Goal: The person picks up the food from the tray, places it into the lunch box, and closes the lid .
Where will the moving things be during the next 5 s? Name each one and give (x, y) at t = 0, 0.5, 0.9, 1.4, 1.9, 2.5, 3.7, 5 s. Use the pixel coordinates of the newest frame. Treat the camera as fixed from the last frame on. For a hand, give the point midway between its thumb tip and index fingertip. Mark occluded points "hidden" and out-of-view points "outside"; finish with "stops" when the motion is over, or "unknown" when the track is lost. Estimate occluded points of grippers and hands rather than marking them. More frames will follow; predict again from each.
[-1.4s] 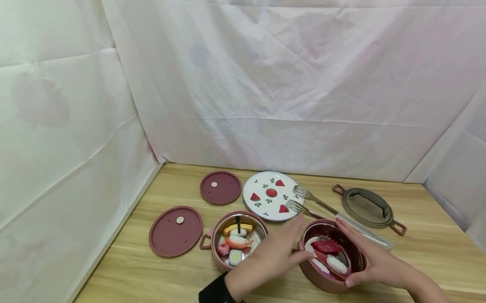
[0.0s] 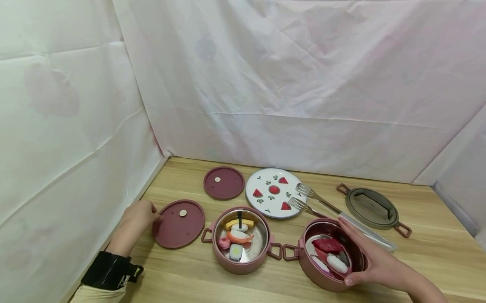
maroon inner lid with white valve: (179, 224) (179, 223) (183, 209) (240, 213) (304, 237) (321, 241) (337, 248) (335, 250)
left hand: (156, 220) (154, 220) (159, 207) (218, 198) (280, 215) (295, 220) (315, 230) (334, 237)
right hand: (343, 249) (343, 250) (343, 250) (343, 249) (342, 250) (348, 246) (359, 245) (330, 230)

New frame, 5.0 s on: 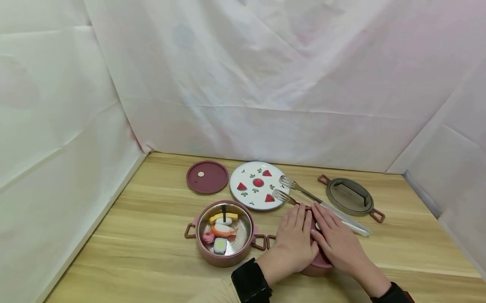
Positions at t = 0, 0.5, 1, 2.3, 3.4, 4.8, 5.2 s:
maroon inner lid with white valve: (317, 239) (314, 241) (305, 227) stops
maroon inner lid with white valve: (207, 177) (207, 177) (207, 177) (208, 176) (218, 200) (228, 225) (226, 225)
right hand: (312, 220) (310, 222) (310, 221) (310, 220) (310, 220) (274, 217) (228, 227)

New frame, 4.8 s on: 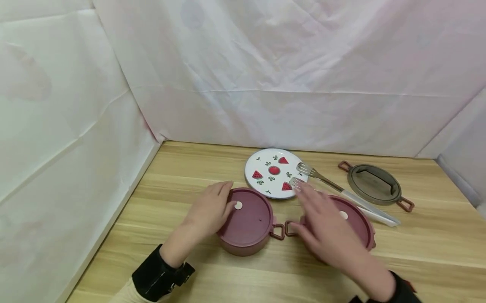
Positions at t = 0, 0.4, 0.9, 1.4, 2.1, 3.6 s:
left hand: (232, 193) (240, 201) (242, 200) (242, 200) (240, 201) (321, 227)
right hand: (292, 208) (245, 218) (243, 221) (241, 225) (311, 217) (360, 231)

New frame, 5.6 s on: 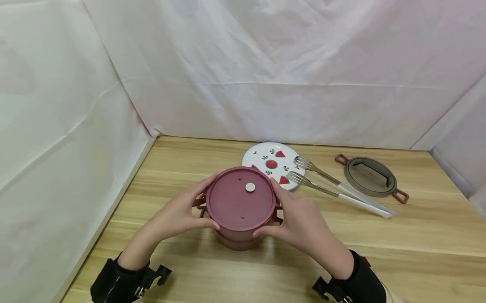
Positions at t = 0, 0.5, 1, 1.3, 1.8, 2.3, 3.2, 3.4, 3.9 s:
left hand: (218, 200) (210, 202) (209, 202) (208, 203) (209, 205) (210, 206) (204, 187) stops
right hand: (262, 205) (274, 220) (272, 218) (272, 220) (269, 220) (269, 220) (270, 198) (269, 199) (281, 185)

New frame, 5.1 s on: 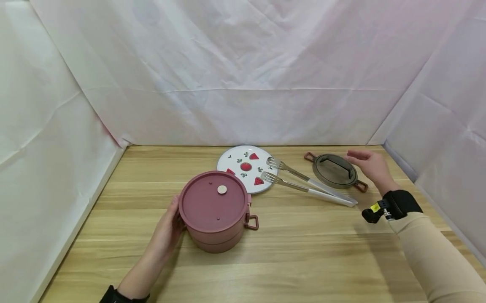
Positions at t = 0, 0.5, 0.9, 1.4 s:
gray transparent lid with handle and clasps: (335, 171) (335, 171) (337, 166) (327, 151)
right hand: (349, 154) (349, 168) (351, 164) (342, 148)

